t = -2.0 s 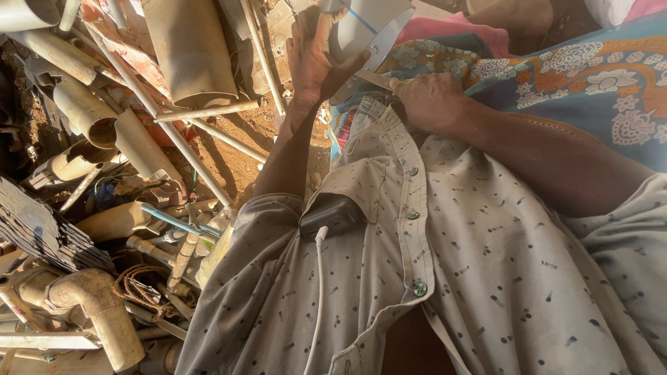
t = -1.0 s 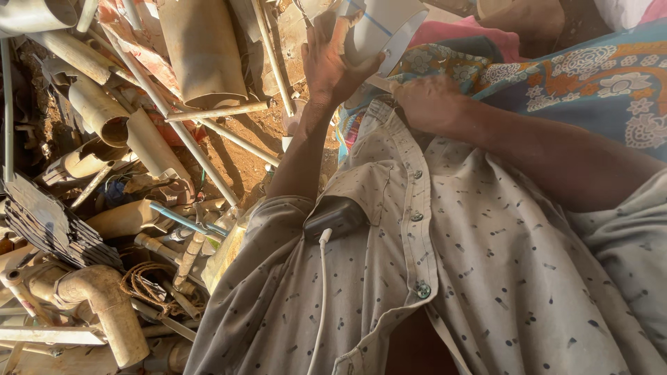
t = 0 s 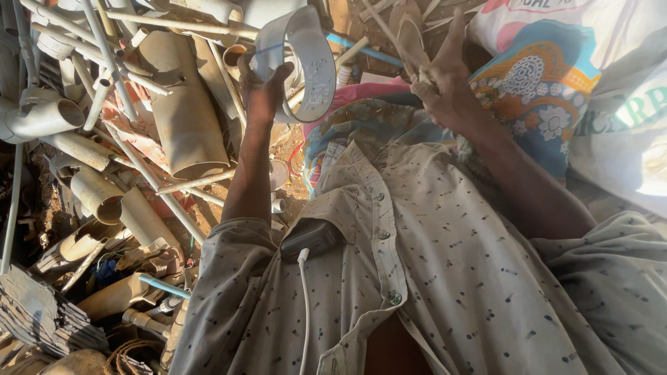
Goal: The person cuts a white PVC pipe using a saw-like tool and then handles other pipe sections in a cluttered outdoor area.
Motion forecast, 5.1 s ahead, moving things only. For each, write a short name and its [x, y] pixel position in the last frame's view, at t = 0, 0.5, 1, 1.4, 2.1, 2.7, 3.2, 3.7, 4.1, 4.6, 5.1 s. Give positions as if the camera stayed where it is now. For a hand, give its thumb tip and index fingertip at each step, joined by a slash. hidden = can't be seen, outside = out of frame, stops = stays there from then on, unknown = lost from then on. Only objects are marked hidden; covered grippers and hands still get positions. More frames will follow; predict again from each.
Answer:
white PVC pipe ring with blue stripe: [295, 65] [492, 39] [532, 89] [504, 76] outside [465, 17] [461, 17] [440, 15] outside outside outside
long saw-like knife: [396, 44] hidden hidden hidden hidden [552, 21] [469, 86] [490, 43] [498, 51] [581, 20] [487, 92]
left hand: [294, 67]/[258, 46] [481, 55]/outside [525, 60]/[489, 26] outside outside outside outside outside outside outside outside
right hand: [415, 89]/[421, 87] outside [646, 40]/outside [590, 24]/[599, 16] outside [541, 69]/[552, 69] [490, 100]/[498, 92] [518, 72]/[532, 51] [542, 88]/[542, 83] [582, 100]/[594, 73] [532, 122]/[528, 109]

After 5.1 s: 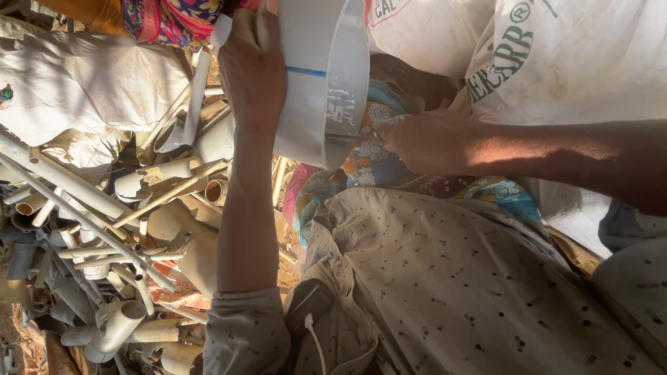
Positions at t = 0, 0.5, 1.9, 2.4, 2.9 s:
white PVC pipe ring with blue stripe: [318, 78] [315, 83] hidden hidden [328, 97]
long saw-like knife: [360, 136] [387, 126] hidden [378, 92] [374, 75]
right hand: [406, 129]/[399, 122] [423, 125]/[426, 114] [442, 100]/[426, 80] [444, 99]/[421, 78] [431, 95]/[406, 67]

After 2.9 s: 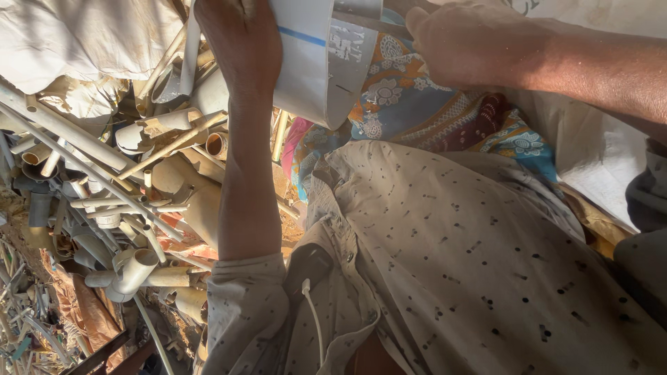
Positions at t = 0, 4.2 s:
right hand: [443, 51]/[415, 16] [393, 72]/[403, 73]

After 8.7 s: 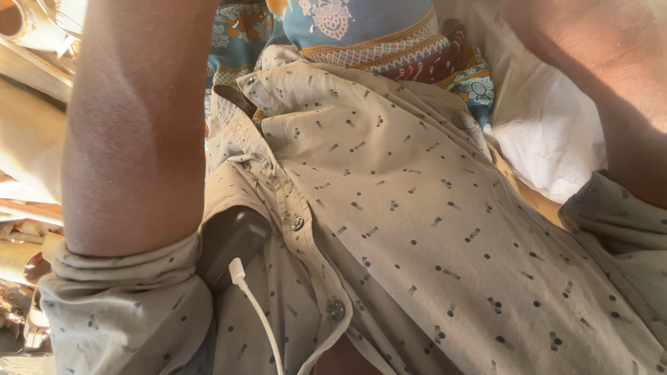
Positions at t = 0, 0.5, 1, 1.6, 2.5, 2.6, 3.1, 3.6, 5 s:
long saw-like knife: hidden [419, 18] outside outside outside outside outside outside outside
right hand: [450, 31]/[478, 32] [487, 29]/[509, 28] outside outside outside [423, 8]/outside [445, 10]/outside [472, 2]/outside [395, 25]/outside

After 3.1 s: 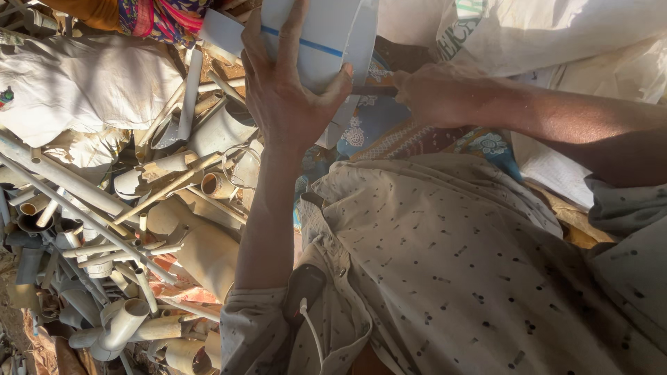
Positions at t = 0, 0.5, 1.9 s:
white PVC pipe ring with blue stripe: [321, 54] [316, 61] [313, 68]
long saw-like knife: [375, 91] [388, 56] [343, 88]
left hand: [342, 74]/[304, 7] [341, 71]/[294, 12] [315, 71]/[288, 29]
right hand: [414, 101]/[403, 79] [442, 87]/[438, 77] [391, 118]/[359, 76]

